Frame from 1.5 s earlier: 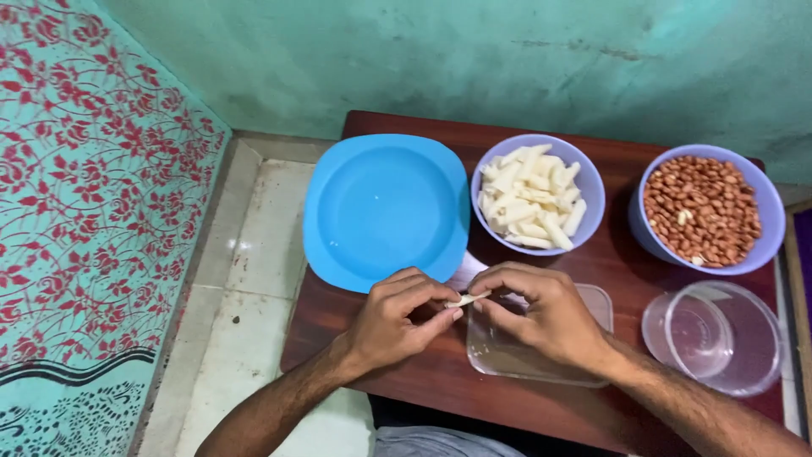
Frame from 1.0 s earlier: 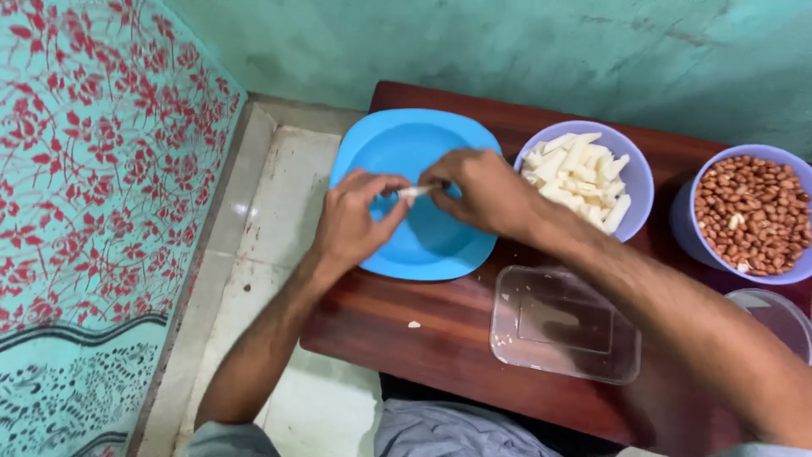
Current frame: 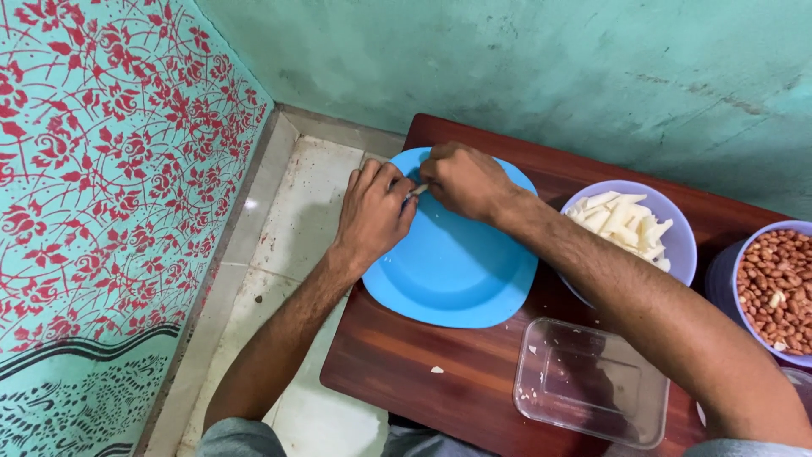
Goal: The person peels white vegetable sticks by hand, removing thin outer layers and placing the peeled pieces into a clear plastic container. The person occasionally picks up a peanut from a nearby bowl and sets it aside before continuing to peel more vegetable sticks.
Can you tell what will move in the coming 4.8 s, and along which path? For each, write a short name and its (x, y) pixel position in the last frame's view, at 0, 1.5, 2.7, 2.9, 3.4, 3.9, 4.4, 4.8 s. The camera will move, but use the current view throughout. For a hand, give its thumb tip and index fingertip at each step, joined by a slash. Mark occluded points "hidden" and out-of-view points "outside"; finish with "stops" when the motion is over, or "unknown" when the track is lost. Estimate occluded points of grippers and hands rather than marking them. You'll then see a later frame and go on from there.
thin rolled white vegetable stick: (417, 190) (460, 182) stops
flat white vegetable slice: hidden hidden (593, 209) (600, 213) (606, 214) (622, 242) (619, 301) (602, 330)
left hand: (411, 198)/(410, 191) (572, 243)/(585, 227) (585, 211)/(603, 210) (600, 215)/(611, 210) (601, 217)/(619, 202) (606, 247)/(619, 247) (612, 313)/(602, 314) (600, 347)/(588, 336)
right hand: (432, 188)/(432, 182) (635, 254)/(646, 248) (604, 216)/(601, 208) (611, 211)/(605, 208) (622, 208)/(619, 203) (639, 234)/(633, 233) (636, 289)/(630, 284) (610, 317)/(604, 314)

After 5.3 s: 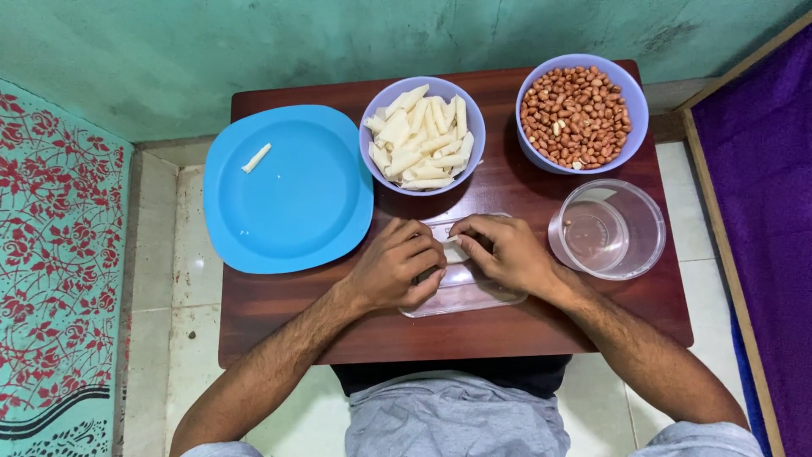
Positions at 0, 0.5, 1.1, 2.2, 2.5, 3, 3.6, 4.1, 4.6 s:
flat white vegetable slice: (453, 249) (451, 254) (450, 262) (442, 259) (442, 260) (446, 261) (452, 261) (448, 264) (452, 268)
left hand: (444, 269)/(439, 266) (442, 267)/(444, 268) (445, 265)/(443, 259) (447, 271)/(446, 245) (450, 272)/(447, 246) (450, 275)/(450, 247) (448, 265)/(450, 260) (440, 264)/(446, 253) (447, 255)/(453, 246)
right hand: (458, 237)/(449, 233) (455, 242)/(448, 234) (451, 258)/(463, 259) (456, 276)/(460, 268) (453, 280)/(465, 277) (456, 278)/(470, 279) (467, 260)/(462, 258) (461, 264)/(461, 253) (463, 261)/(457, 249)

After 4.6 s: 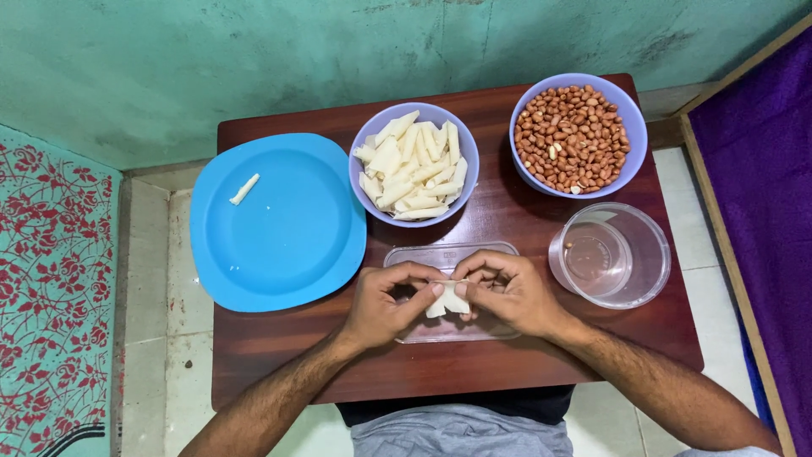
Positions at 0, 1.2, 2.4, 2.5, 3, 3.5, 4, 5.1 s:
flat white vegetable slice: (448, 298) (455, 303) (454, 289) (455, 282) (454, 290) (456, 300) (455, 307) (452, 307)
left hand: (441, 285)/(447, 277) (448, 296)/(449, 285) (446, 295)/(444, 268) (444, 294)/(441, 266) (439, 292)/(439, 283) (438, 298)/(438, 294) (440, 306)/(438, 303) (443, 296)/(443, 287)
right hand: (459, 289)/(452, 276) (461, 290)/(453, 283) (469, 279)/(457, 266) (464, 285)/(455, 248) (461, 288)/(445, 277) (468, 292)/(451, 290) (468, 300)/(450, 299) (455, 301)/(452, 291)

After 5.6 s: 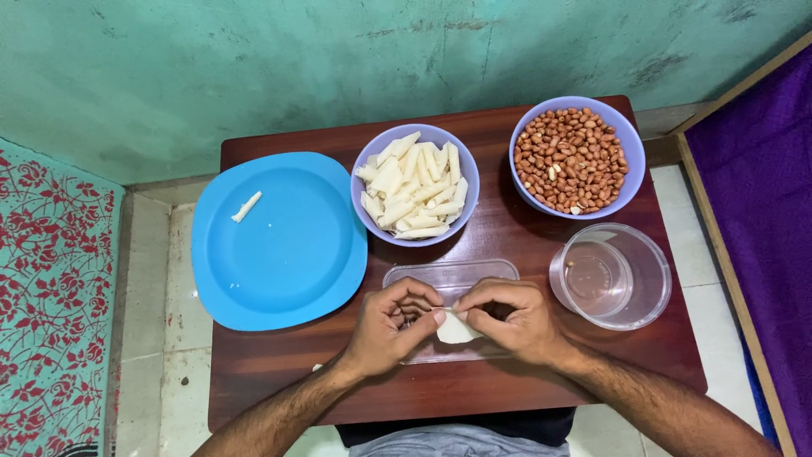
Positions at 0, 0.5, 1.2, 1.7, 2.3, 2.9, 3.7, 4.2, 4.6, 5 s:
flat white vegetable slice: (455, 326) (453, 325) (458, 328) (459, 320) (449, 314) (448, 306) (445, 328) (445, 318) (448, 317) (451, 322)
right hand: (462, 314)/(455, 310) (459, 312)/(452, 305) (468, 313)/(456, 314) (469, 308)/(461, 282) (456, 320)/(451, 276) (460, 309)/(457, 285) (458, 316)/(454, 307) (464, 310)/(459, 309) (458, 317)/(455, 289) (462, 317)/(454, 317)

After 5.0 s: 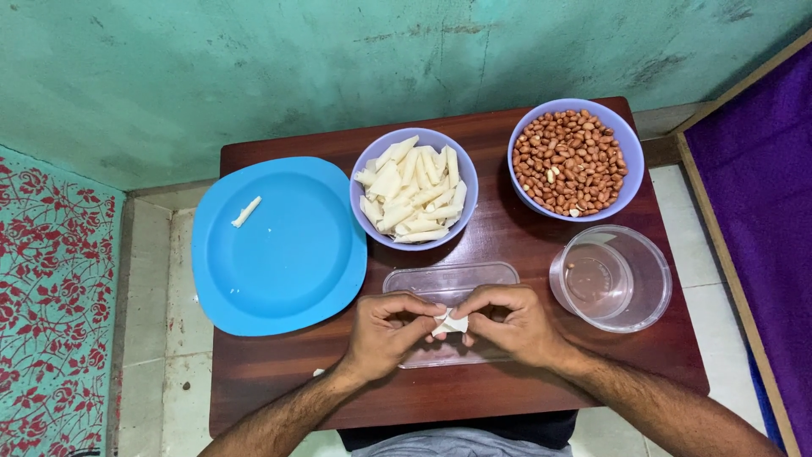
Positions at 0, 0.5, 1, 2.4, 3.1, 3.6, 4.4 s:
flat white vegetable slice: (450, 322) (453, 317) (453, 317) (458, 304) (454, 300) (461, 311) (461, 312)
left hand: (442, 320)/(443, 309) (438, 312)/(450, 298) (440, 314)/(448, 303) (448, 329)/(444, 287) (449, 330)/(447, 297) (446, 328)/(445, 311) (451, 340)/(445, 321)
right hand: (461, 317)/(453, 317) (466, 312)/(457, 310) (465, 313)/(455, 306) (471, 293)/(467, 266) (468, 297)/(465, 276) (467, 295)/(457, 278) (464, 291)/(454, 270)

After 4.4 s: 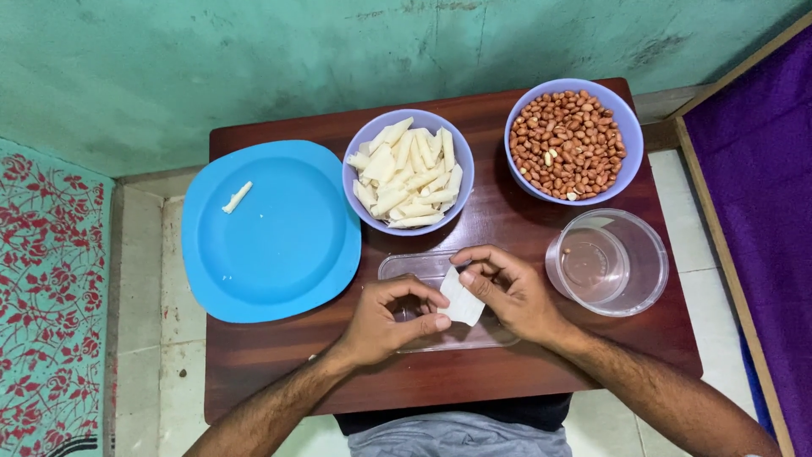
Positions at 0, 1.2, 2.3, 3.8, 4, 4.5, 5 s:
flat white vegetable slice: (461, 297) (461, 316) (453, 340) (453, 340) (461, 349) (440, 330) (440, 322)
left hand: (452, 325)/(445, 306) (450, 323)/(447, 319) (553, 187)/(547, 161) (505, 315)/(502, 304) (465, 353)/(459, 339) (434, 339)/(426, 335) (440, 349)/(432, 342)
right hand: (464, 276)/(454, 255) (475, 309)/(463, 299) (589, 171)/(576, 166) (552, 250)/(548, 249) (502, 334)/(499, 326) (445, 348)/(451, 350) (449, 359)/(450, 355)

